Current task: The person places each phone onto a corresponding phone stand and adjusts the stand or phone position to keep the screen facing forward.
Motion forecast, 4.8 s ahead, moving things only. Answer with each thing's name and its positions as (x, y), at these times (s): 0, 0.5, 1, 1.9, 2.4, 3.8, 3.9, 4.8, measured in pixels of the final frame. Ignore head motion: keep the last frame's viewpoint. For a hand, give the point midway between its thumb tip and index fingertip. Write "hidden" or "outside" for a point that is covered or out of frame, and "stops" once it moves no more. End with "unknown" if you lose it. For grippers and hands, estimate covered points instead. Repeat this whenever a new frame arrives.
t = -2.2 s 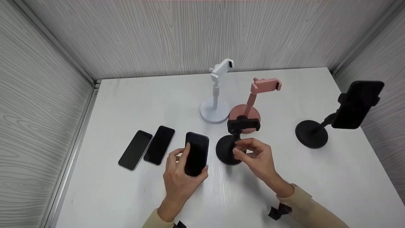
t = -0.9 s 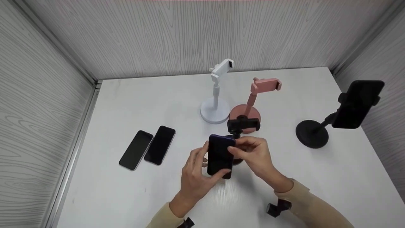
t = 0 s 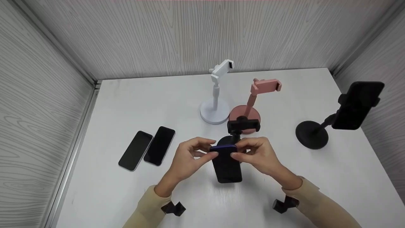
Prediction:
blue-edged smartphone: (227, 164) (228, 163) (227, 154) (233, 148) (237, 146) (246, 136) (246, 136) (247, 132)
black phone stand: (236, 137) (236, 137) (236, 137) (236, 137) (236, 137) (231, 149) stops
left hand: (213, 146) (216, 148) (213, 141) (218, 136) (224, 133) (231, 123) stops
right hand: (230, 150) (232, 148) (231, 150) (229, 148) (231, 146) (237, 137) stops

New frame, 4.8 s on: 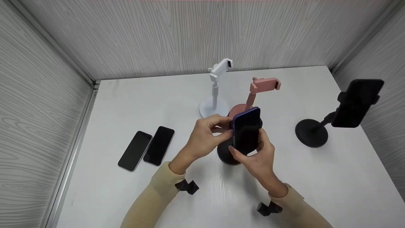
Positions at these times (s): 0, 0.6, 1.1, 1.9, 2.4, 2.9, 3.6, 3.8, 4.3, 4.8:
right hand: (237, 134) (239, 133) (240, 132) (242, 131) (242, 130) (243, 128) (241, 128) (239, 128) (238, 129) (239, 132)

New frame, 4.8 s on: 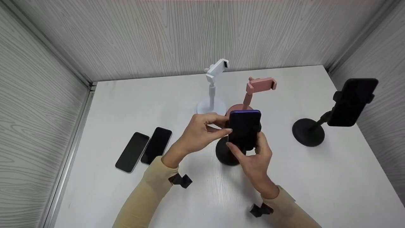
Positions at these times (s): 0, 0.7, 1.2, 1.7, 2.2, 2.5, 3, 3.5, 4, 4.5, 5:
blue-edged smartphone: (244, 130) (244, 130) (244, 131) (244, 131) (244, 131) (244, 131) (244, 131) (245, 130) (251, 128) (262, 127) (268, 126)
black phone stand: (225, 150) (225, 149) (225, 148) (226, 149) (227, 150) (227, 150) (228, 149) (228, 148) (232, 147) (241, 145) (246, 144)
left hand: (228, 124) (228, 124) (229, 124) (228, 125) (228, 125) (229, 125) (217, 126) (193, 129) (175, 133) (163, 138) (160, 142)
right hand: (235, 132) (238, 138) (236, 142) (235, 142) (230, 148) (227, 151) (227, 151) (228, 153) (233, 151) (240, 150) (245, 150)

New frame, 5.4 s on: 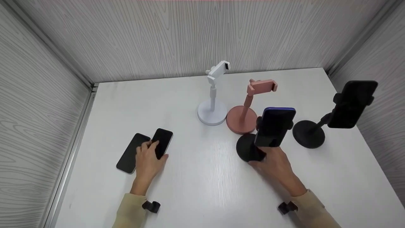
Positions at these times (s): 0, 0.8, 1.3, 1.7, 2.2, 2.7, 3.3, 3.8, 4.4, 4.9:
blue-edged smartphone: (275, 127) (290, 123) (296, 120) (299, 117) (303, 114) (307, 110) (310, 107) stops
black phone stand: (252, 144) (264, 140) (270, 137) (273, 134) (277, 131) (281, 128) (282, 125) stops
right hand: (250, 151) (261, 149) (267, 145) (270, 143) (274, 140) (277, 136) (279, 134) (279, 136) (259, 134) (247, 121)

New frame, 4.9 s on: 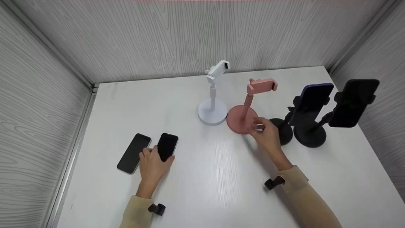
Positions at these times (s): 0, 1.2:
right hand: (248, 120) (241, 107)

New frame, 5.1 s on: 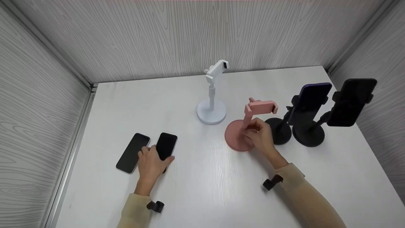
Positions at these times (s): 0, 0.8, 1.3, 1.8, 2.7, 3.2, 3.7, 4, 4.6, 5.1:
silver-edged black smartphone: (165, 150) (174, 147) (183, 144) (195, 144) (208, 145) (212, 155) (213, 159) (214, 159) (210, 147) (210, 142)
left hand: (163, 149) (171, 146) (181, 142) (193, 143) (206, 145) (202, 137) (206, 140) (207, 141) (200, 133) (197, 130)
right hand: (240, 124) (245, 129) (238, 132) (229, 130) (218, 130) (218, 134) (216, 137) (215, 138) (216, 138) (212, 144)

